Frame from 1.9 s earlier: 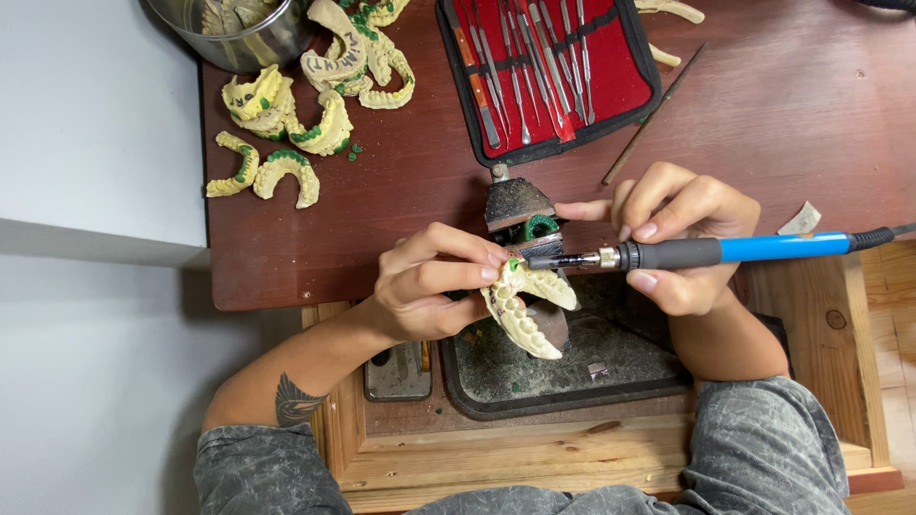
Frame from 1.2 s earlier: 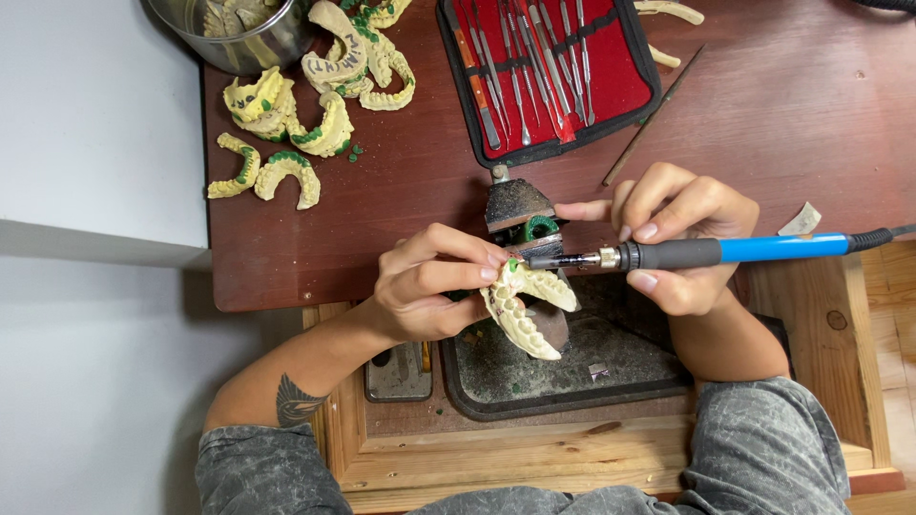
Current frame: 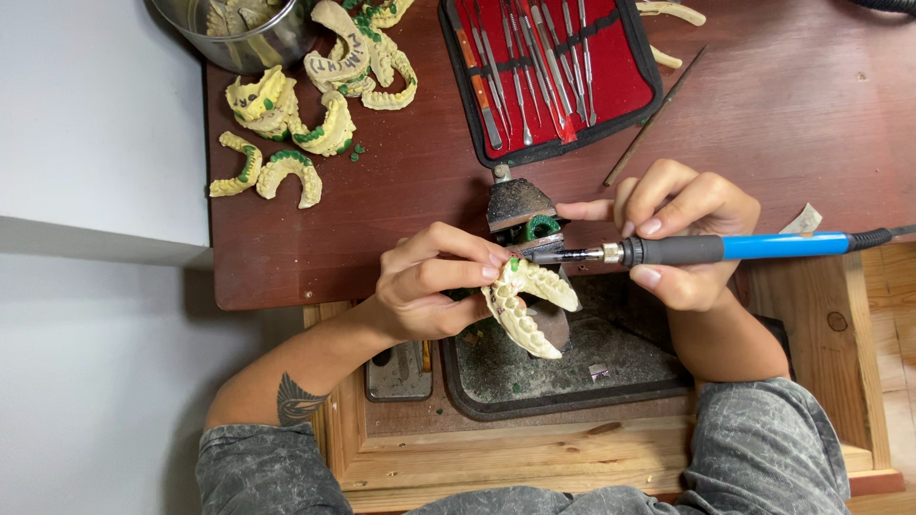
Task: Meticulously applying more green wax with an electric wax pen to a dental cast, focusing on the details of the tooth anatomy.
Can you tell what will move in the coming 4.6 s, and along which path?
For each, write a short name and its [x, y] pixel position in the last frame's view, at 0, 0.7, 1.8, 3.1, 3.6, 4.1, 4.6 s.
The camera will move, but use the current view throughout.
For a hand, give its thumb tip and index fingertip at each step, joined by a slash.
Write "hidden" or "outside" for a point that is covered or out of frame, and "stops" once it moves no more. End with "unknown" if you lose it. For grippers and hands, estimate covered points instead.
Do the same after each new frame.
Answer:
blue and grey electric wax pen: [697, 249] [698, 249] [695, 248] [724, 186] stops
left hand: [503, 297]/[489, 276] [502, 297]/[491, 276] [502, 299]/[491, 275] [485, 267]/[494, 235] stops
right hand: [640, 266]/[657, 235] [641, 266]/[658, 235] [637, 266]/[656, 236] [669, 202]/[676, 176] stops

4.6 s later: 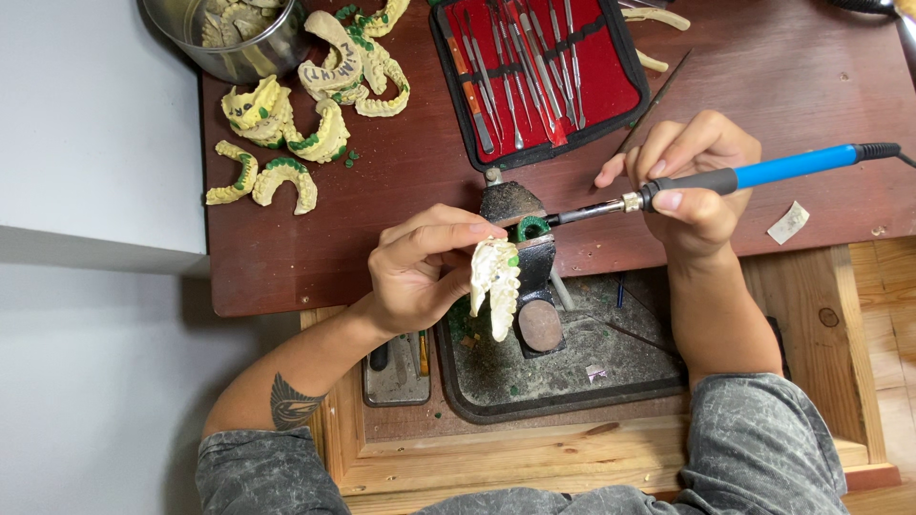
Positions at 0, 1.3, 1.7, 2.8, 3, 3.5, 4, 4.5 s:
blue and grey electric wax pen: [711, 183] [702, 217] [686, 237] stops
right hand: [659, 196]/[663, 171] [659, 236]/[665, 201] [633, 256]/[650, 223] stops

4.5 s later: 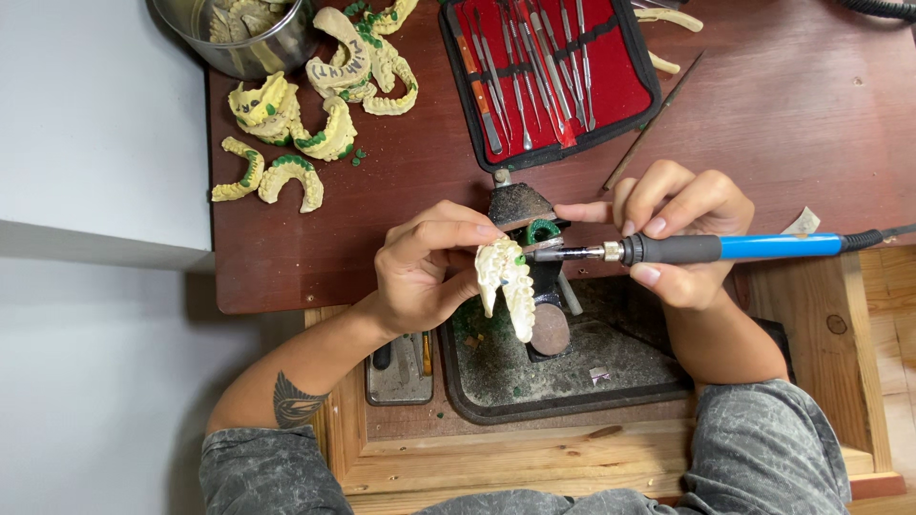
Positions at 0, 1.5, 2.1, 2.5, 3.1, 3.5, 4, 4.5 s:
blue and grey electric wax pen: [696, 249] [695, 250] [695, 250] [693, 249] [713, 234] [720, 199] stops
right hand: [640, 268]/[662, 234] [640, 266]/[663, 236] [640, 266]/[661, 236] [641, 265]/[662, 234] [661, 250]/[680, 216] [671, 213]/[683, 183] stops

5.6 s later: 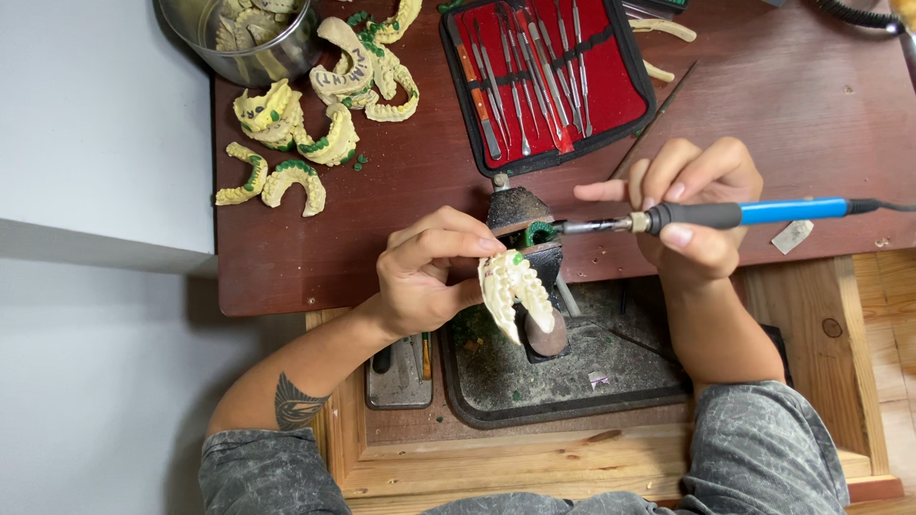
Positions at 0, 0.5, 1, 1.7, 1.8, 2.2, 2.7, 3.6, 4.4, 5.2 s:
blue and grey electric wax pen: [716, 216] [691, 254] stops
right hand: [672, 229]/[683, 198] [636, 268]/[656, 238] stops

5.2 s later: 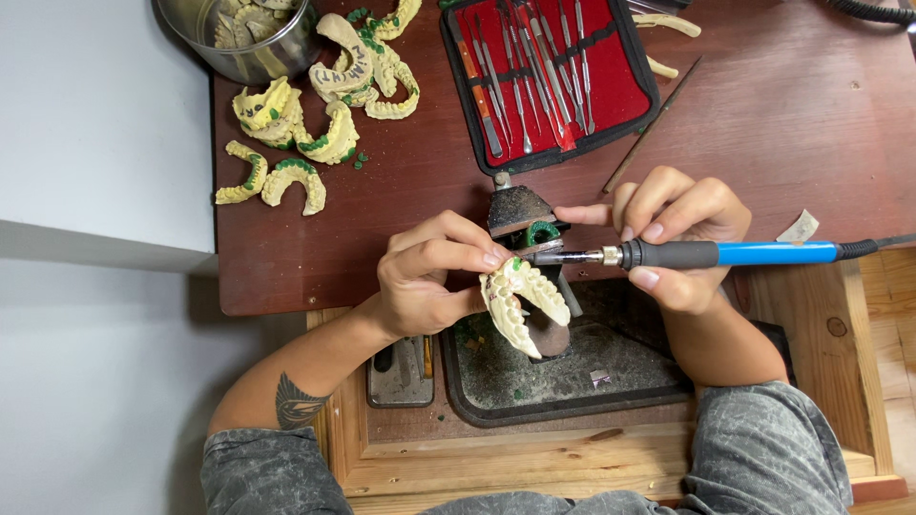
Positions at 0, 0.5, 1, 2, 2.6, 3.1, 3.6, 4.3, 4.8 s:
cream dental cast with green wax spot: [512, 285] [513, 285] [513, 285] [512, 283] [512, 283] [510, 283] [481, 243] [487, 249] [501, 261]
blue and grey electric wax pen: [693, 255] [689, 255] [690, 254] [689, 256] [691, 255] [697, 248] [745, 185] [722, 196] [710, 198]
left hand: [506, 294]/[492, 264] [505, 294]/[491, 264] [508, 294]/[491, 261] [504, 293]/[493, 256] [503, 294]/[491, 258] [500, 291]/[491, 255] [472, 252]/[477, 215] [481, 255]/[486, 215] [491, 264]/[493, 222]
right hand: [638, 269]/[659, 239] [637, 269]/[656, 240] [639, 269]/[658, 239] [636, 271]/[656, 241] [636, 269]/[657, 239] [645, 264]/[664, 231] [703, 187]/[725, 157] [675, 208]/[686, 179] [659, 215]/[674, 184]

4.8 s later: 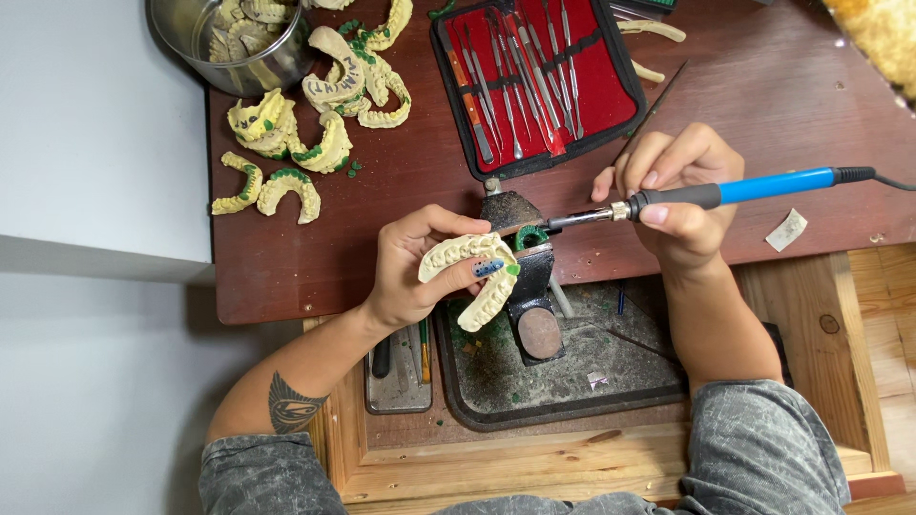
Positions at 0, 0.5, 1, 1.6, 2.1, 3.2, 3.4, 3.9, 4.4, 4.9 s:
blue and grey electric wax pen: [696, 197] [697, 194] [696, 193] [701, 192] [685, 248] [677, 251] stops
right hand: [647, 215]/[661, 184] [649, 209]/[661, 181] [649, 208]/[659, 182] [654, 207]/[665, 181] [635, 284]/[657, 236] [630, 275]/[648, 239] stops

